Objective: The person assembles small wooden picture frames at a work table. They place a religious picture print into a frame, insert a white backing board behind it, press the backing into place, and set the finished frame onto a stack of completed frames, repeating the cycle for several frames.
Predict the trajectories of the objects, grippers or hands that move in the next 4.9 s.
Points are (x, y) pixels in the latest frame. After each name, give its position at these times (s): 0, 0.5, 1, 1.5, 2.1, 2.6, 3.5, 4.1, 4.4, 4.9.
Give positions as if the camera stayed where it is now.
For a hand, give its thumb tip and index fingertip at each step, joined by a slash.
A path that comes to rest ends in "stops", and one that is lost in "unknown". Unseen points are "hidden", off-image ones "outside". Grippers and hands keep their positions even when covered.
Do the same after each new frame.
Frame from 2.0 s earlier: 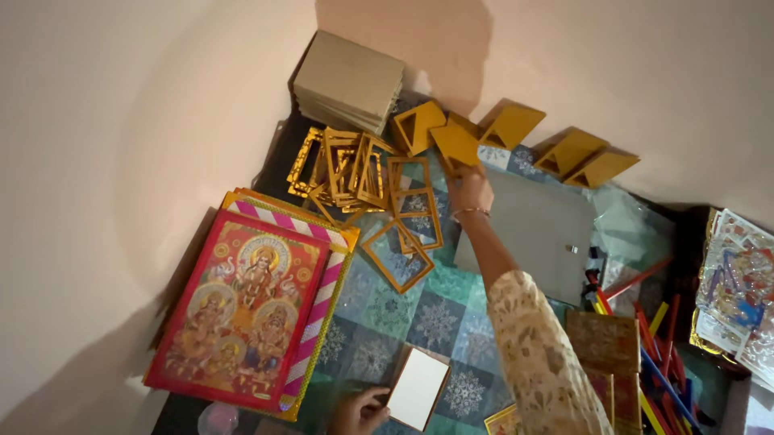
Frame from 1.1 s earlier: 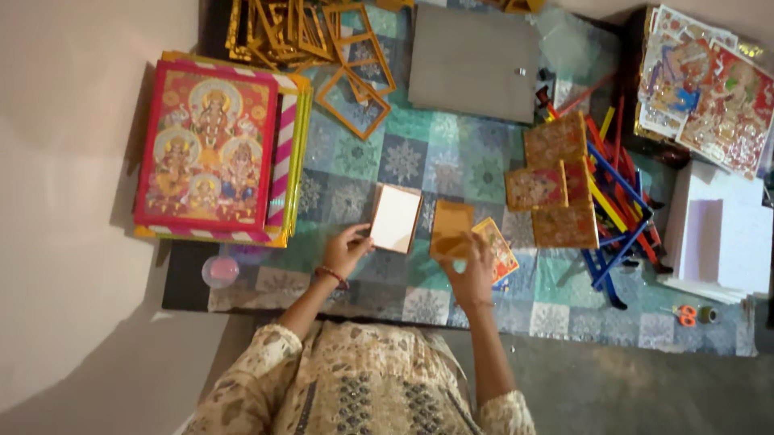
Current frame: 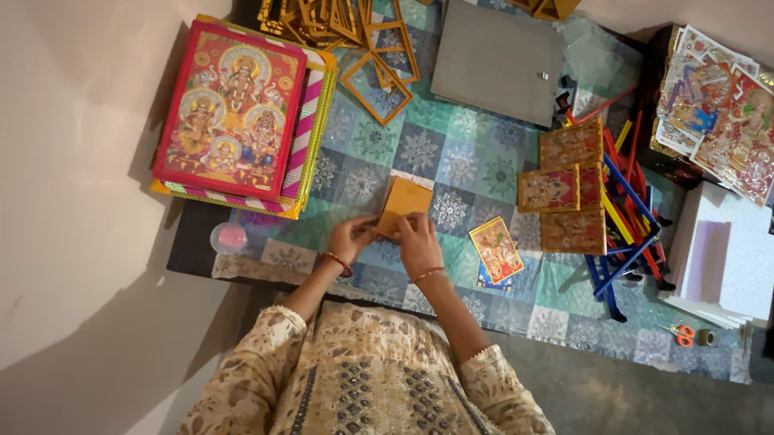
yellow frame backing with stand: (404, 205) (404, 206) (403, 206) (405, 205) (405, 206) (402, 207) (399, 207) (409, 222) (409, 227) (410, 232)
small gold frame with deity picture: (408, 199) (408, 200) (406, 202) (405, 207) (405, 208) (402, 210) (399, 210) (409, 222) (409, 225) (410, 229)
right hand: (398, 236)/(398, 222) (396, 238)/(398, 228) (394, 238)/(394, 227) (408, 237)/(415, 226) (411, 241)/(410, 232) (401, 239)/(407, 229) (417, 232)/(410, 228) (443, 216)/(441, 212) (438, 214)/(438, 207) (436, 214)/(436, 209)

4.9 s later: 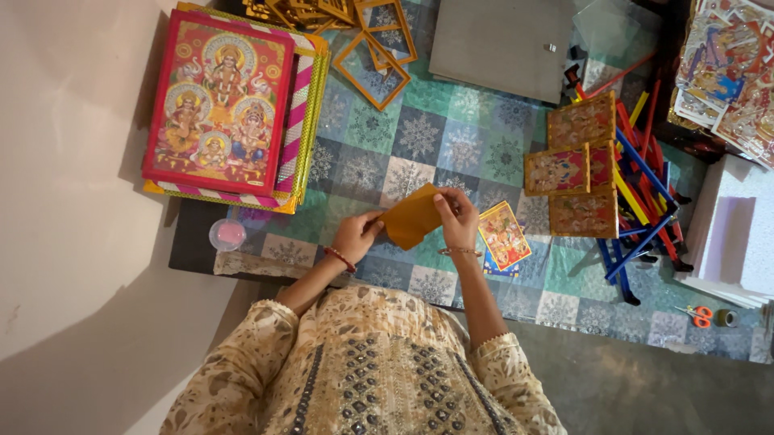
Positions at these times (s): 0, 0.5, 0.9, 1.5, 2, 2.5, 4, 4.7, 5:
yellow frame backing with stand: (412, 216) (412, 218) (409, 217) (403, 217) (404, 201) (412, 176) hidden hidden hidden
small gold frame with deity picture: (412, 213) (411, 213) (409, 211) (402, 210) (403, 197) (411, 176) (411, 191) (581, 272) (588, 266)
left hand: (382, 222)/(384, 212) (382, 221)/(385, 210) (389, 209)/(385, 205) (396, 208)/(389, 203) (394, 197)/(392, 186) (389, 179)/(384, 170) (386, 175)/(389, 172) (377, 204)/(382, 194) (371, 203)/(377, 194)
right hand: (438, 196)/(439, 191) (434, 192)/(435, 188) (430, 194)/(431, 194) (421, 200)/(423, 195) (427, 192)/(424, 186) (437, 189)/(433, 176) (437, 198)/(438, 188) (567, 286)/(577, 289) (574, 275)/(587, 281)

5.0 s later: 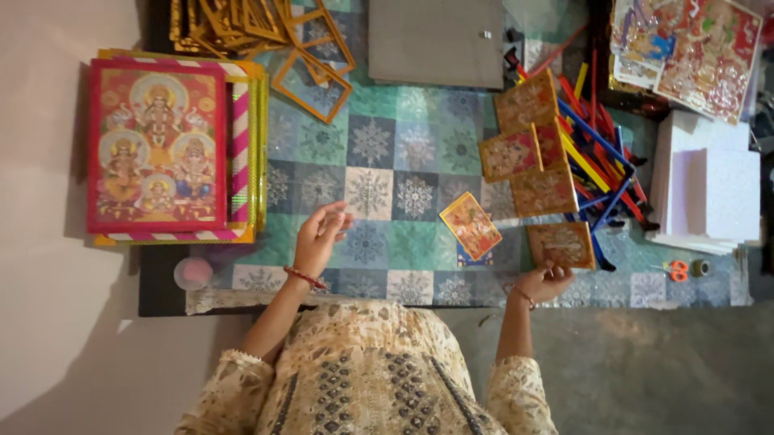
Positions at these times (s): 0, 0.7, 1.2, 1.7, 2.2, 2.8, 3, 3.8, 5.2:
small gold open frame: (312, 85) (312, 85) (312, 85) (312, 85) (312, 85) (331, 111) (360, 149) (380, 214) (383, 205)
left hand: (339, 215)/(345, 206) (346, 219)/(351, 210) (347, 218)/(352, 210) (347, 222)/(351, 215) (348, 166)/(345, 155) (338, 157)/(337, 154) (344, 208)/(348, 198) (380, 270)/(379, 258) (369, 232)/(369, 211)
right hand: (553, 256)/(567, 259) (469, 253)/(493, 218) (468, 254)/(495, 213) (489, 246)/(520, 220) (495, 232)/(513, 212) (452, 187)/(460, 171) (456, 200)/(463, 185) (512, 50)/(543, 4) (414, 237)/(414, 222)

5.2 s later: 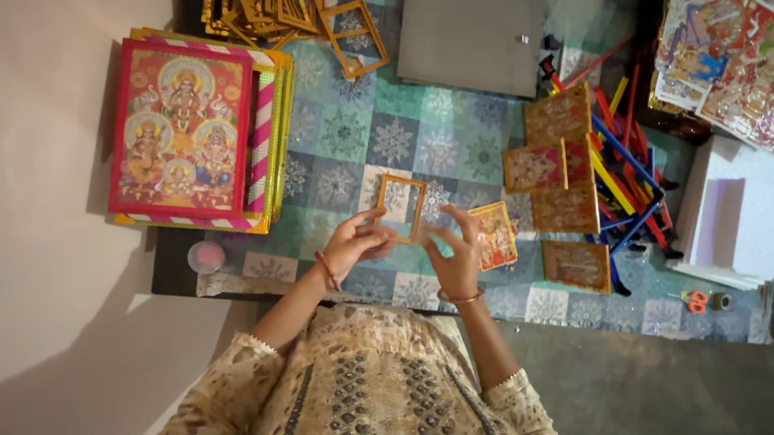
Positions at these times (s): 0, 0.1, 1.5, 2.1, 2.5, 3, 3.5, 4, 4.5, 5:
small clear pane: (411, 219) (398, 213) stops
right hand: (427, 242)/(428, 227) (436, 238)/(447, 218) (416, 230)/(422, 219) (416, 230)/(420, 220) (418, 229)/(421, 219) (420, 232)/(421, 222) (421, 231)/(426, 223) (420, 228)/(426, 224) (421, 227)/(427, 225) (416, 234)/(419, 227)

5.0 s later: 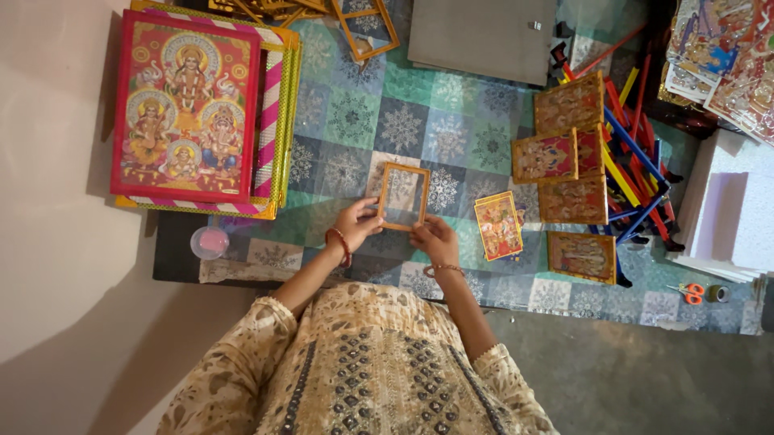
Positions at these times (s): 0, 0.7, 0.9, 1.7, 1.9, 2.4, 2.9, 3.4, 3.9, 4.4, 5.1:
yellow-bordered deity print: (498, 225) (498, 225) (496, 222) (496, 219) (501, 215) (502, 211) (503, 212) (516, 208) (491, 215) (487, 213) (476, 213)
left hand: (380, 219)/(378, 199) (378, 223)/(375, 202) (379, 222)/(374, 202) (379, 220)/(374, 201) (376, 217)/(374, 201) (371, 215)/(373, 202) (369, 213)/(370, 201) (364, 202)/(365, 191) stops
right hand: (419, 225)/(422, 218) (422, 230)/(430, 223) (468, 242)/(501, 215) (481, 238)/(516, 211) (489, 234)/(502, 222) (492, 233)/(501, 228) (498, 233)/(506, 227) (533, 224)/(533, 223) (511, 232)/(523, 221) (502, 242)/(501, 234) (467, 234)/(487, 194)

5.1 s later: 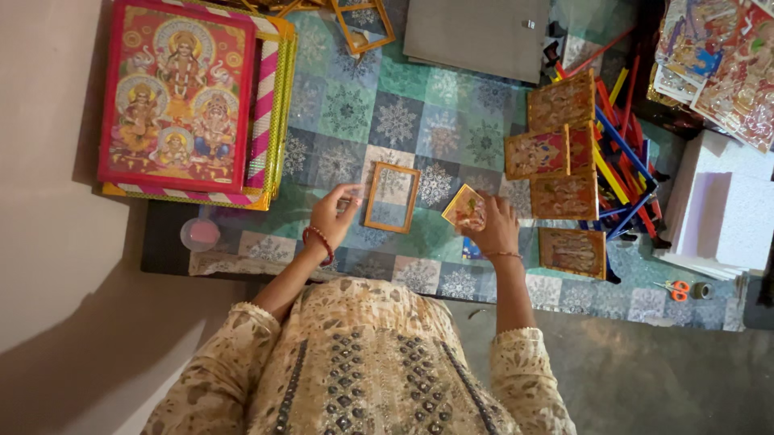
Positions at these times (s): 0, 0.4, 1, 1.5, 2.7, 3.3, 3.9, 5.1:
small gold open frame: (392, 198) (392, 198) (392, 198) (392, 198) (398, 195) (391, 194) (386, 192) (380, 239)
yellow-bordered deity print: (468, 210) (467, 211) (469, 211) (433, 224) (395, 195) (390, 194) (386, 192) (380, 242)
left hand: (360, 199)/(361, 186) (363, 201)/(363, 188) (363, 203)/(365, 189) (376, 207)/(381, 201) (374, 218)/(369, 201) (368, 221)/(364, 199) (364, 216)/(360, 200) (353, 260)/(347, 250)
right hand: (460, 231)/(479, 191) (459, 232)/(480, 197) (459, 231)/(486, 195) (447, 240)/(444, 229) (409, 214)/(427, 206) (398, 225)/(413, 210) (399, 220)/(409, 209) outside

